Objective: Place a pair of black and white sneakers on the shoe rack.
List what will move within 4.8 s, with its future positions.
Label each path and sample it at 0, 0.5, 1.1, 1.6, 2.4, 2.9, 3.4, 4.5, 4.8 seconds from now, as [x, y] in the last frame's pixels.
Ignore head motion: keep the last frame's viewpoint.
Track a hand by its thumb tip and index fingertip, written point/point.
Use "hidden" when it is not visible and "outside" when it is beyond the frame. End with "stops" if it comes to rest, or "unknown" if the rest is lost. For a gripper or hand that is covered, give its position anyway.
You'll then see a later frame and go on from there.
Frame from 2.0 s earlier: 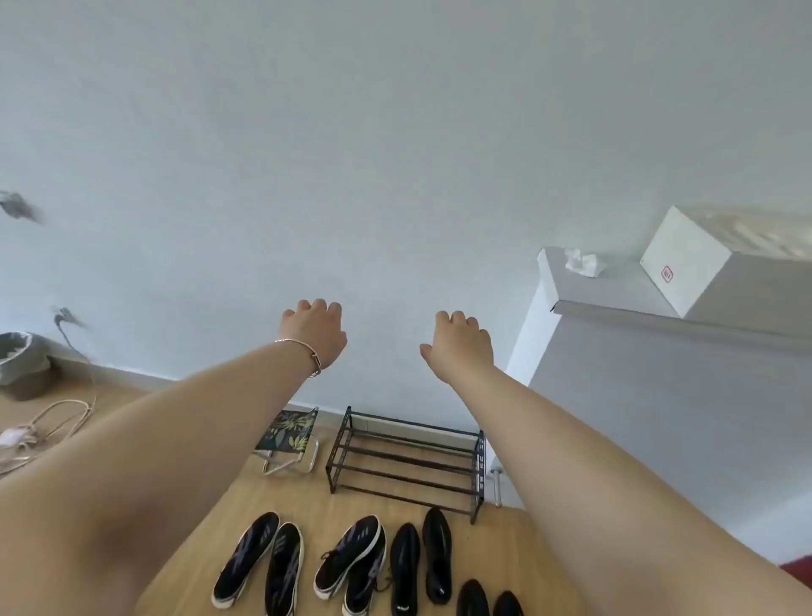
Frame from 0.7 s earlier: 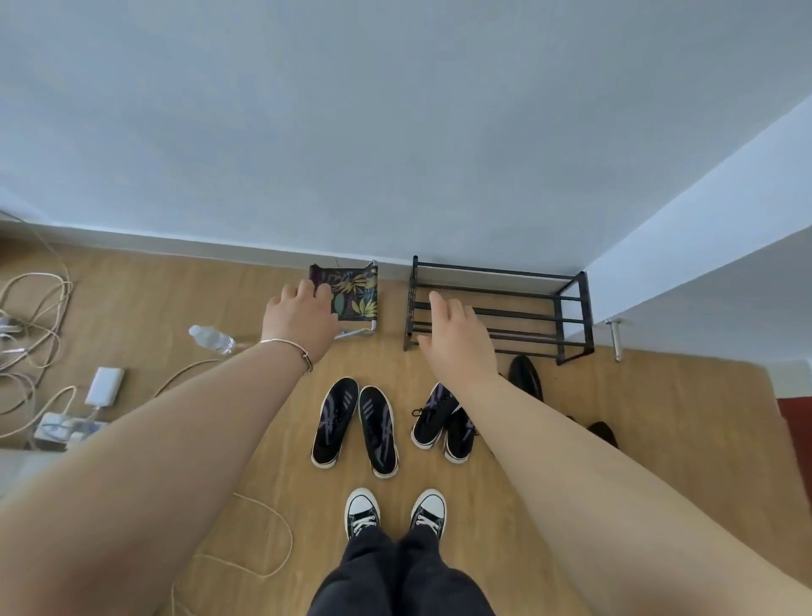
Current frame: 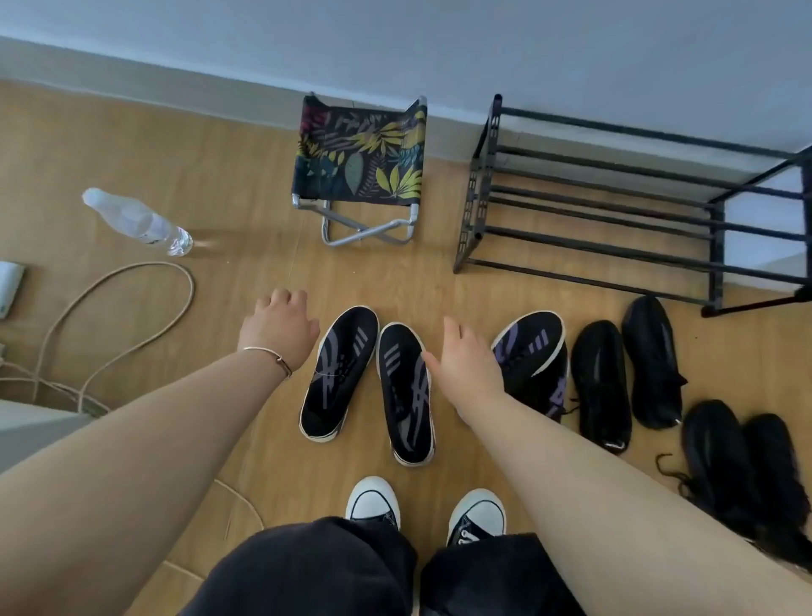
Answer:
black sneaker with white sole and lilac stripes: [339, 372] [338, 374] [350, 360] [414, 343] [496, 295] [499, 292] [497, 292] [502, 216] [501, 217]
black sneaker with white sole and lilac stripes: [405, 392] [405, 395] [397, 379] [468, 364] [554, 313] [555, 309] [552, 308] [550, 225] [550, 225]
left hand: [310, 318]/[298, 300] [319, 368]/[310, 369] [334, 362]/[328, 367] [393, 342]/[388, 345] [480, 288]/[474, 290] [491, 299]/[473, 302] [492, 336]/[477, 329] [495, 257]/[478, 261] [495, 260]/[470, 256]
right hand: [424, 348]/[450, 316] [413, 375]/[430, 378] [414, 363]/[421, 363] [490, 344]/[490, 351] [581, 285]/[573, 299] [571, 306]/[564, 314] [540, 346]/[563, 336] [539, 263]/[550, 263] [536, 265]/[553, 267]

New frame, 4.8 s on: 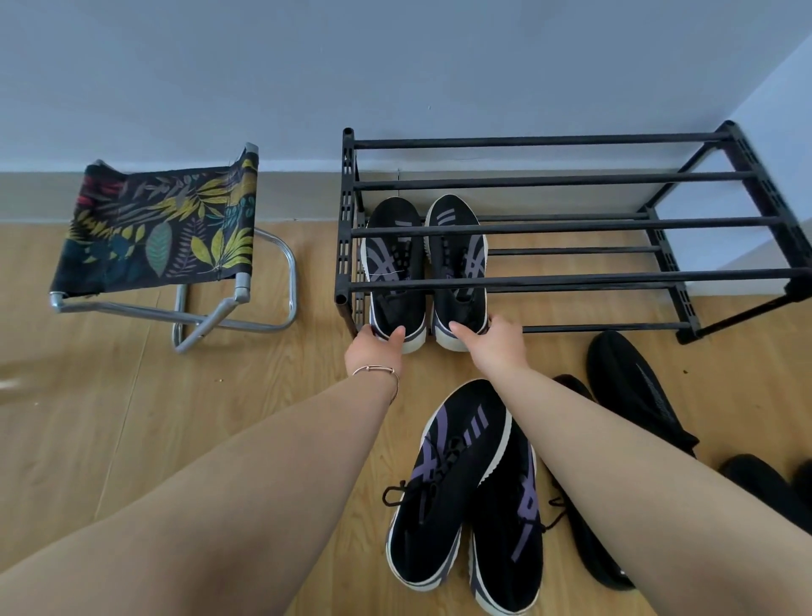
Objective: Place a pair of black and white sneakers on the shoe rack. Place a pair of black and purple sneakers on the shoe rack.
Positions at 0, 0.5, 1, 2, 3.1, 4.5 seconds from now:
black sneaker with white sole and lilac stripes: [395, 271] [407, 317] stops
black sneaker with white sole and lilac stripes: [457, 269] [472, 303] stops
black and purple laced sneaker: [447, 480] [447, 480] [447, 480] [460, 491] [432, 284] [399, 230]
black and purple laced sneaker: [507, 518] [507, 518] [507, 518] [522, 515] [560, 296] [490, 226]
left hand: [397, 327]/[369, 327] [418, 395]/[389, 339] [453, 490]/[422, 430] [451, 520]/[431, 508] [437, 322]/[418, 333] [408, 299]/[364, 278]
right hand: [452, 322]/[478, 320] [487, 402]/[509, 351] [526, 545]/[546, 476] [531, 531]/[526, 534] [593, 330]/[575, 339] [499, 310]/[519, 267]

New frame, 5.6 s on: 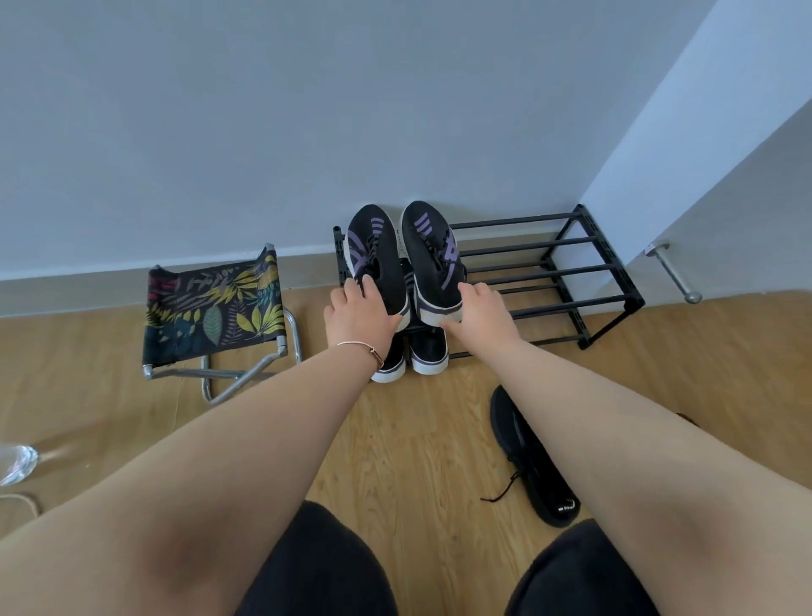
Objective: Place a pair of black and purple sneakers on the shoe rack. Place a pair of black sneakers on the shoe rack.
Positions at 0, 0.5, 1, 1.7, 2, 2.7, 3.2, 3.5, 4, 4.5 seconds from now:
all-black knit sneaker: [533, 457] [533, 457] [533, 457] [531, 449] [532, 449] [532, 431] [505, 366] [506, 363] [506, 361] [508, 340]
all-black knit sneaker: [603, 423] [603, 423] [603, 423] [604, 396] [596, 401] [605, 392] [582, 355] [572, 352] [565, 353] [561, 334]
left hand: [397, 312]/[361, 277] [468, 308]/[438, 269] [539, 358]/[520, 330] [545, 466]/[516, 473] [536, 469]/[518, 471] [529, 450]/[516, 447] [502, 379]/[488, 379] [509, 378]/[489, 376] [527, 412]/[491, 404] [519, 378]/[491, 377]
right hand: [443, 321]/[459, 292] [517, 308]/[531, 265] [578, 363]/[591, 343] [576, 438]/[593, 418] [575, 443]/[580, 432] [587, 432]/[590, 419] [570, 383]/[572, 375] [561, 385]/[563, 376] [558, 411]/[565, 398] [567, 375]/[571, 372]

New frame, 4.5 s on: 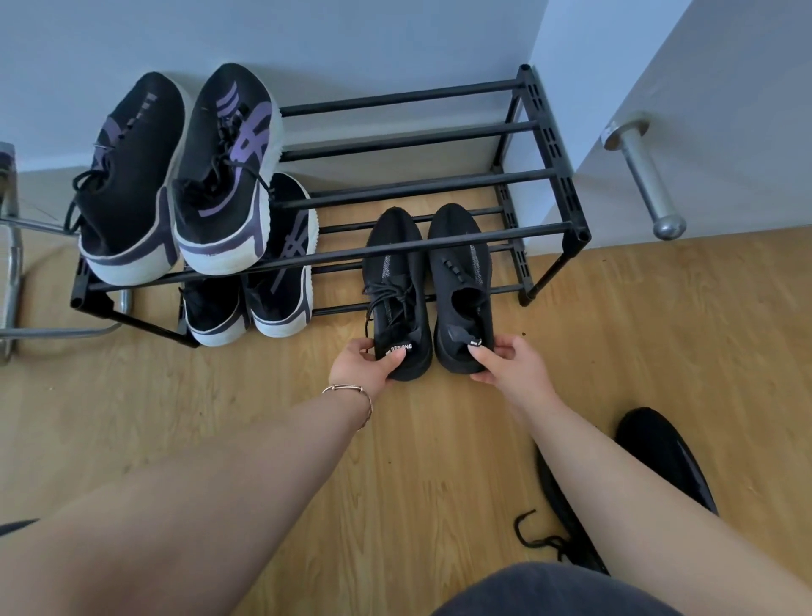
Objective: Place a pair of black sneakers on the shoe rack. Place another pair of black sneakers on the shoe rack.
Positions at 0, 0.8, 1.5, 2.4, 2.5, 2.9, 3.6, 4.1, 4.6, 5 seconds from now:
all-black knit sneaker: [397, 292] [397, 234] stops
all-black knit sneaker: [461, 287] [457, 228] [465, 247] stops
all-black knit sneaker: [561, 502] [561, 502] [561, 502] [561, 502] [561, 502] [561, 502] outside outside [584, 562] [435, 503]
all-black knit sneaker: [664, 457] [664, 457] [664, 457] [664, 457] [664, 457] [664, 457] [652, 520] [636, 520] [581, 461] [539, 402]
left hand: [401, 348]/[374, 342] [400, 291]/[382, 279] [411, 333]/[387, 286] [540, 457]/[505, 398] [552, 467]/[507, 418] [607, 520]/[545, 513] [615, 516]/[553, 514] [570, 506]/[536, 507] [501, 439]/[479, 440] [432, 388]/[416, 395]
right hand: [471, 347]/[487, 339] [470, 289]/[481, 271] [469, 338]/[490, 298] [699, 502]/[760, 491] [699, 512]/[769, 502] [678, 531]/[729, 521] [673, 535]/[695, 549] [661, 538]/[682, 562] [601, 481]/[616, 493] [555, 426]/[579, 436]

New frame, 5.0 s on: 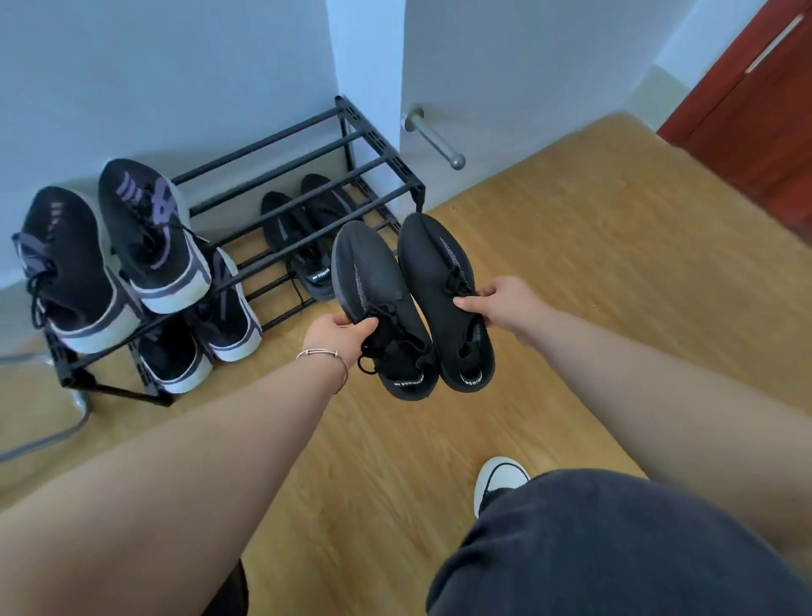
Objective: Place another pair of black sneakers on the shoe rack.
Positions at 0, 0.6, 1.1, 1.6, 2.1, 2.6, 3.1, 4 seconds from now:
all-black knit sneaker: [383, 309] [307, 213] [284, 222] [282, 216] [278, 212] [265, 187] [260, 182] [251, 176]
all-black knit sneaker: [445, 301] [377, 198] [344, 203] [342, 195] [340, 193] [322, 166] [313, 157] [306, 153]
left hand: [372, 315]/[365, 327] [296, 221]/[296, 237] [265, 219]/[264, 238] [261, 210]/[260, 234] [323, 256]/[267, 247] [301, 231]/[269, 219] [298, 223]/[258, 218] [279, 222]/[232, 213]
right hand: [453, 299]/[472, 302] [377, 190]/[400, 200] [342, 184]/[369, 192] [348, 158]/[371, 190] [362, 261]/[366, 210] [339, 215]/[341, 176] [336, 213]/[337, 178] [334, 210]/[352, 156]

